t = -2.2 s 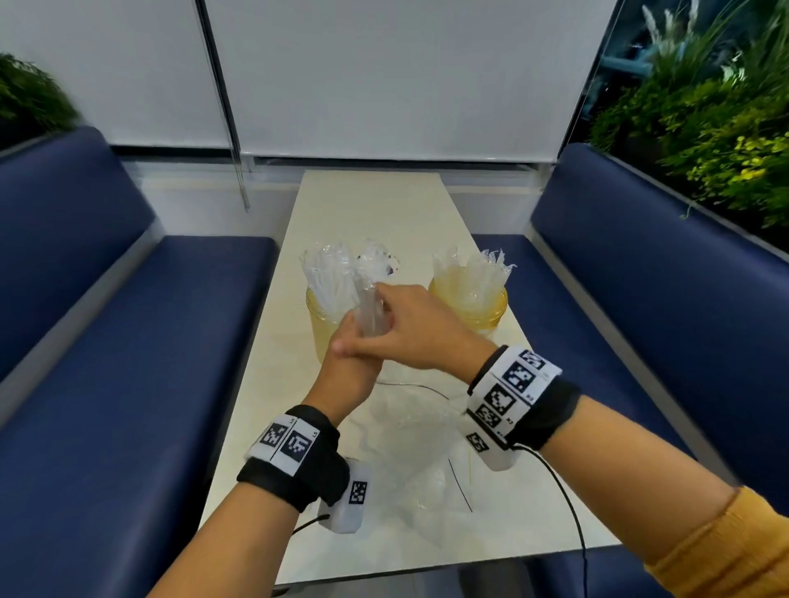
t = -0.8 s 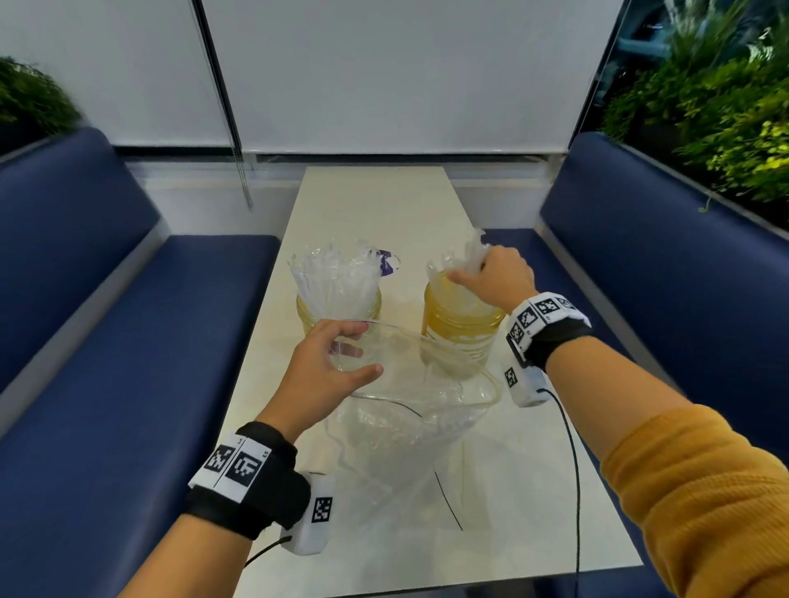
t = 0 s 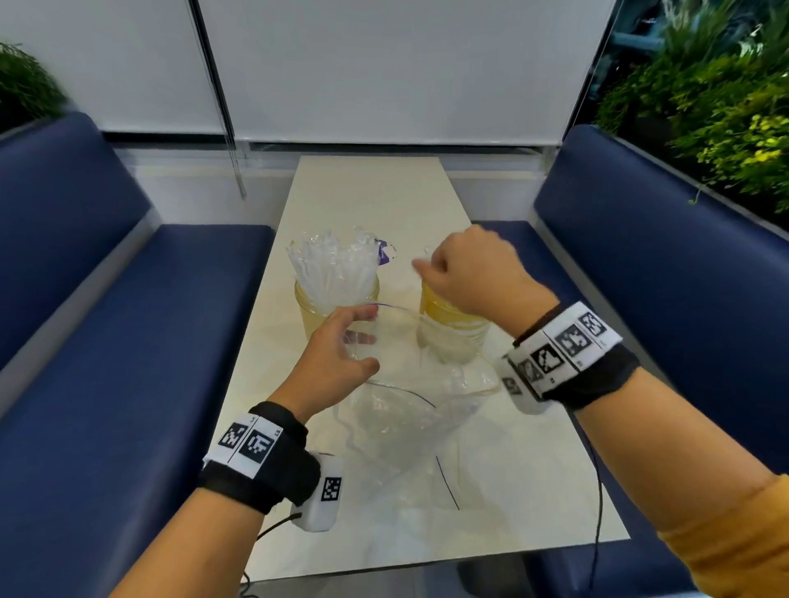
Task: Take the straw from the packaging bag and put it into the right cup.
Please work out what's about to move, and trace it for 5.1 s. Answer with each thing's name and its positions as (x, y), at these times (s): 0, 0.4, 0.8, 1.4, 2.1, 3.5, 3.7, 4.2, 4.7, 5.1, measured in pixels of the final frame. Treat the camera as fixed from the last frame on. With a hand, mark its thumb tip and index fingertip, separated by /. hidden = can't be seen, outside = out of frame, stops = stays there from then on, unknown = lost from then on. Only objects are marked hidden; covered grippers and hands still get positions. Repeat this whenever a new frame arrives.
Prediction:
clear plastic packaging bag: (404, 409) (398, 420) (401, 424) (404, 439) (397, 427) (399, 422) (400, 425) (394, 421) (397, 450) (395, 449)
bundle of wrapped straws: hidden hidden hidden (384, 334) (406, 222) hidden hidden hidden hidden hidden
bundle of wrapped straws: hidden hidden hidden hidden hidden hidden hidden hidden (382, 351) (361, 334)
left hand: (374, 362)/(377, 311) (379, 375)/(390, 317) (378, 373)/(387, 319) (415, 349)/(393, 328) (387, 354)/(367, 320) (375, 359)/(381, 311) (373, 364)/(380, 312) (376, 367)/(376, 312) (425, 387)/(400, 323) (387, 343)/(384, 334)
right hand: (417, 258)/(451, 286) (409, 388)/(425, 366) (436, 379)/(431, 372) (393, 308)/(388, 311) (387, 178)/(414, 213) (393, 323)/(427, 337) (397, 413)/(440, 382) (410, 383)/(415, 360) (385, 345)/(397, 338) (320, 348)/(344, 313)

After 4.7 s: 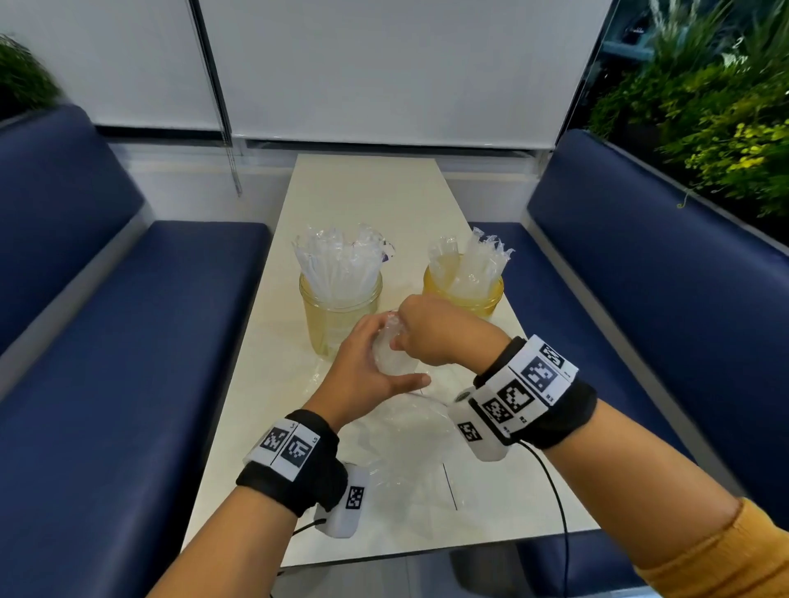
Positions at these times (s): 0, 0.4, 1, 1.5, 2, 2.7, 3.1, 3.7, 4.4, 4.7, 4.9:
clear plastic packaging bag: (404, 438) (402, 437) (401, 429) (410, 408) (407, 399) (411, 399) (404, 410) (401, 404) (398, 427) stops
bundle of wrapped straws: (390, 343) (370, 326) (372, 343) (446, 233) (484, 215) hidden hidden hidden hidden hidden hidden
left hand: (431, 377)/(407, 316) (394, 335)/(392, 326) (416, 364)/(386, 317) (408, 356)/(381, 307) (404, 353)/(378, 306) (400, 349)/(379, 304) (387, 363)/(384, 302) (384, 368)/(380, 304) (391, 325)/(388, 294) (386, 324)/(387, 295) (397, 342)/(381, 301)
right hand: (393, 337)/(403, 331) (332, 338)/(353, 306) (367, 293)/(383, 310) (476, 106)/(483, 141) (499, 124)/(509, 144) (449, 242)/(451, 244) (397, 350)/(409, 348) (410, 389)/(421, 382) (345, 309)/(368, 270) (335, 302)/(347, 306) (348, 290)/(348, 301)

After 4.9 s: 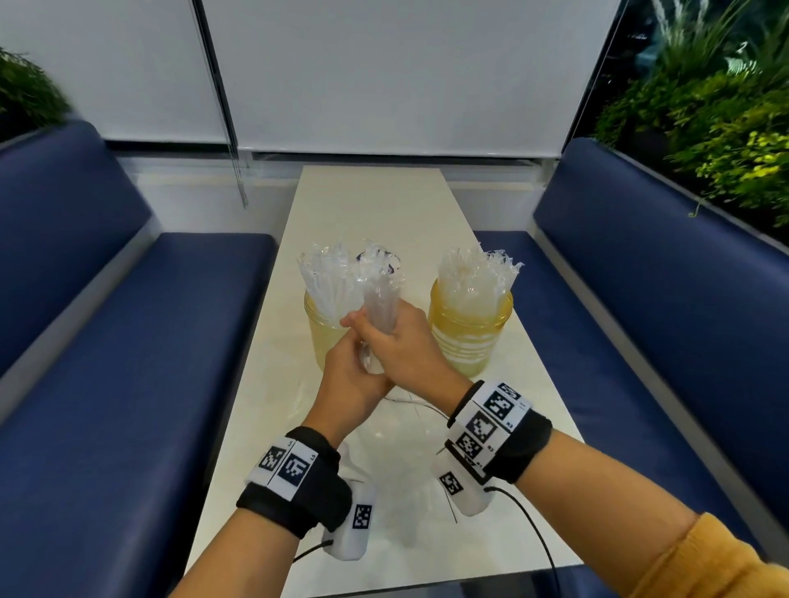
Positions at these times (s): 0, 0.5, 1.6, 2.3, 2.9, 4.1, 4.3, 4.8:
clear plastic packaging bag: (404, 450) (412, 425) (408, 419) (413, 424) (412, 428) (411, 453) (412, 447) (416, 427)
bundle of wrapped straws: (380, 308) (506, 166) (474, 253) hidden hidden hidden hidden hidden
bundle of wrapped straws: hidden hidden hidden hidden hidden (385, 306) (432, 245) (494, 222)
left hand: (405, 364)/(388, 321) (407, 370)/(382, 323) (400, 367)/(378, 320) (405, 369)/(385, 324) (391, 387)/(396, 323) (416, 361)/(400, 335) (423, 363)/(400, 332) (406, 358)/(389, 331)
right hand: (354, 312)/(354, 323) (490, 112)/(491, 125) (458, 233)/(499, 172) (446, 254)/(450, 245) (425, 447)/(423, 400) (357, 297)/(361, 309) (408, 196)/(407, 210) (485, 183)/(486, 179)

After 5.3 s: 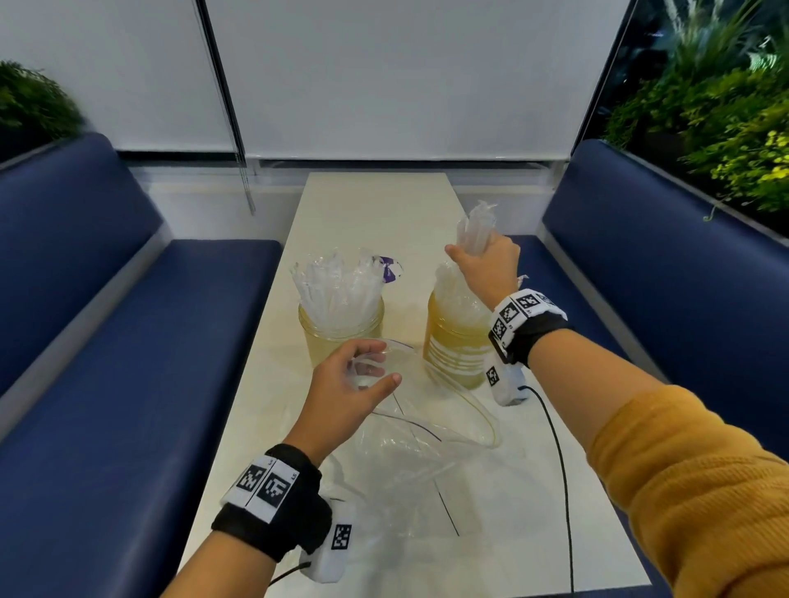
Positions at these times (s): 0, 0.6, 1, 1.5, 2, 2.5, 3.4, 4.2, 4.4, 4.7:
clear plastic packaging bag: (407, 444) (407, 443) (407, 440) (404, 448) (403, 460) (395, 463) (408, 463) (378, 455) (359, 447) (350, 451)
bundle of wrapped straws: hidden hidden hidden hidden hidden hidden hidden hidden (359, 402) (429, 392)
left hand: (398, 375)/(385, 345) (397, 374)/(384, 344) (396, 373)/(386, 343) (396, 400)/(393, 333) (403, 420)/(411, 344) (393, 424)/(418, 351) (409, 439)/(447, 374) (302, 385)/(312, 401) (288, 379)/(289, 387) (264, 400)/(256, 407)
right hand: (449, 244)/(467, 243) (450, 260)/(455, 256) (435, 240)/(438, 240) (398, 359)/(417, 382) (379, 457)/(399, 433) (395, 440)/(390, 419) (431, 439)/(457, 417) unknown

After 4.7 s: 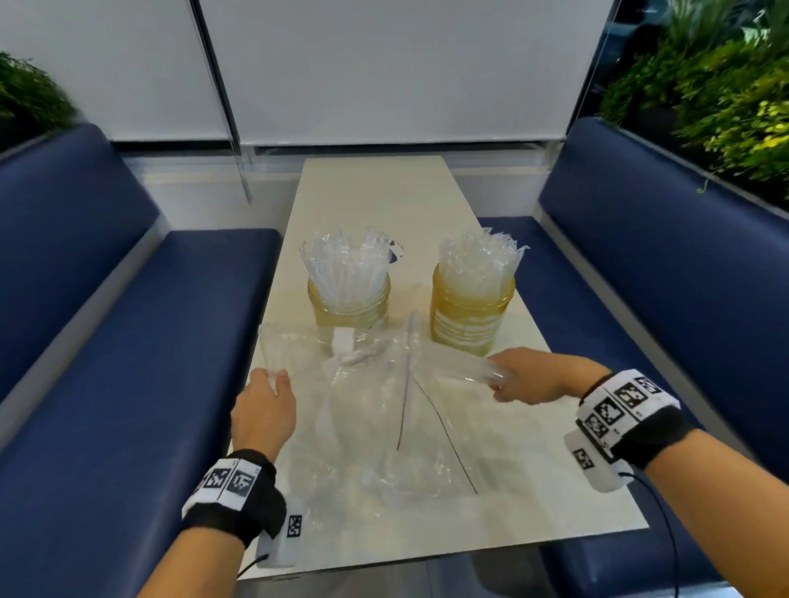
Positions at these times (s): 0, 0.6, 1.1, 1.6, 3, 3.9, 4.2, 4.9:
clear plastic packaging bag: (364, 419) (434, 428) stops
bundle of wrapped straws: (438, 359) (463, 246) (474, 141) (497, 168) (502, 196) (503, 205) (508, 203) (491, 229)
left hand: (281, 372)/(272, 380) (361, 314)/(336, 305) (508, 92)/(499, 103) (522, 141)/(518, 143) (503, 277)/(468, 248) (488, 281)/(467, 254) (469, 284)/(466, 265) (468, 272)/(473, 250)
right hand: (496, 397)/(500, 391) (454, 304)/(458, 295) (466, 246)/(493, 206) (474, 268)/(504, 234) (485, 136)/(486, 146) (479, 175)/(479, 196) (479, 185)/(473, 176) (463, 233)/(461, 220)

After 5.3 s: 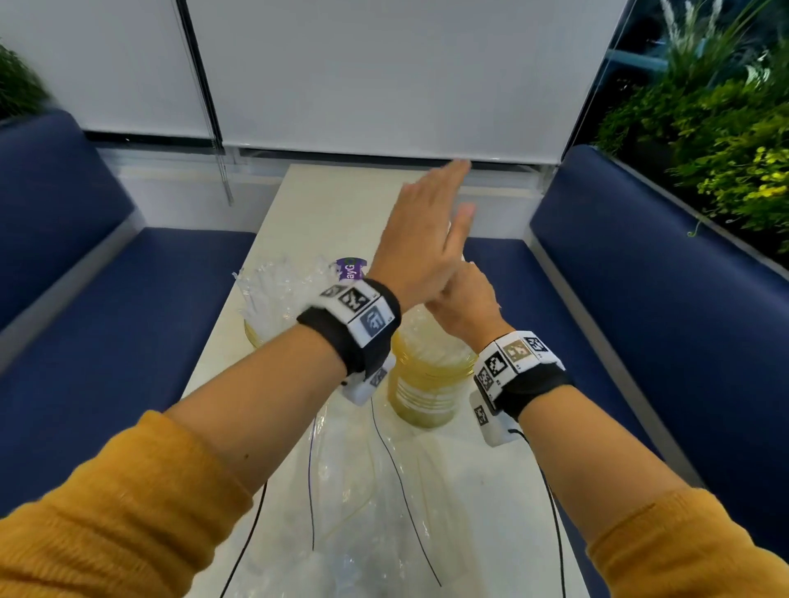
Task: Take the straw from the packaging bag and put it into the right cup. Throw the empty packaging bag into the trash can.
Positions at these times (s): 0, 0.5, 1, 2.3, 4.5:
clear plastic packaging bag: (351, 515) (351, 515) (351, 515) (235, 531) hidden
left hand: (465, 208)/(462, 180) (455, 299)/(459, 292) (440, 292)/(435, 274) (360, 531)/(364, 456) unknown
right hand: (420, 278)/(432, 267) (411, 346)/(459, 272) (418, 320)/(443, 272) (320, 467)/(338, 439) unknown

